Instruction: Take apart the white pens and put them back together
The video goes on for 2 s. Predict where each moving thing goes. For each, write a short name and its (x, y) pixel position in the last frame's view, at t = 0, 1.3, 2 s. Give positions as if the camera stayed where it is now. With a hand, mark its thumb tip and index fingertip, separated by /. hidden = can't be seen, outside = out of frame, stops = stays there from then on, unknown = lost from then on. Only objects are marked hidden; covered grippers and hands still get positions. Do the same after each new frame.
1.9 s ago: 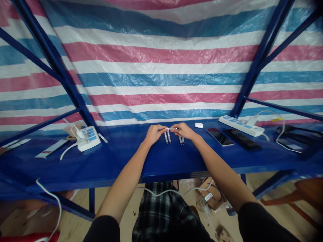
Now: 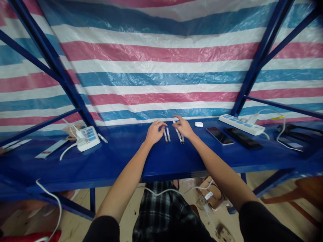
white pen: (168, 134) (168, 134) (172, 126)
left hand: (164, 127)/(168, 127) (164, 134)/(167, 133) (168, 129)/(169, 127)
right hand: (173, 124)/(172, 117) (169, 135)/(171, 136) (176, 117)/(176, 123)

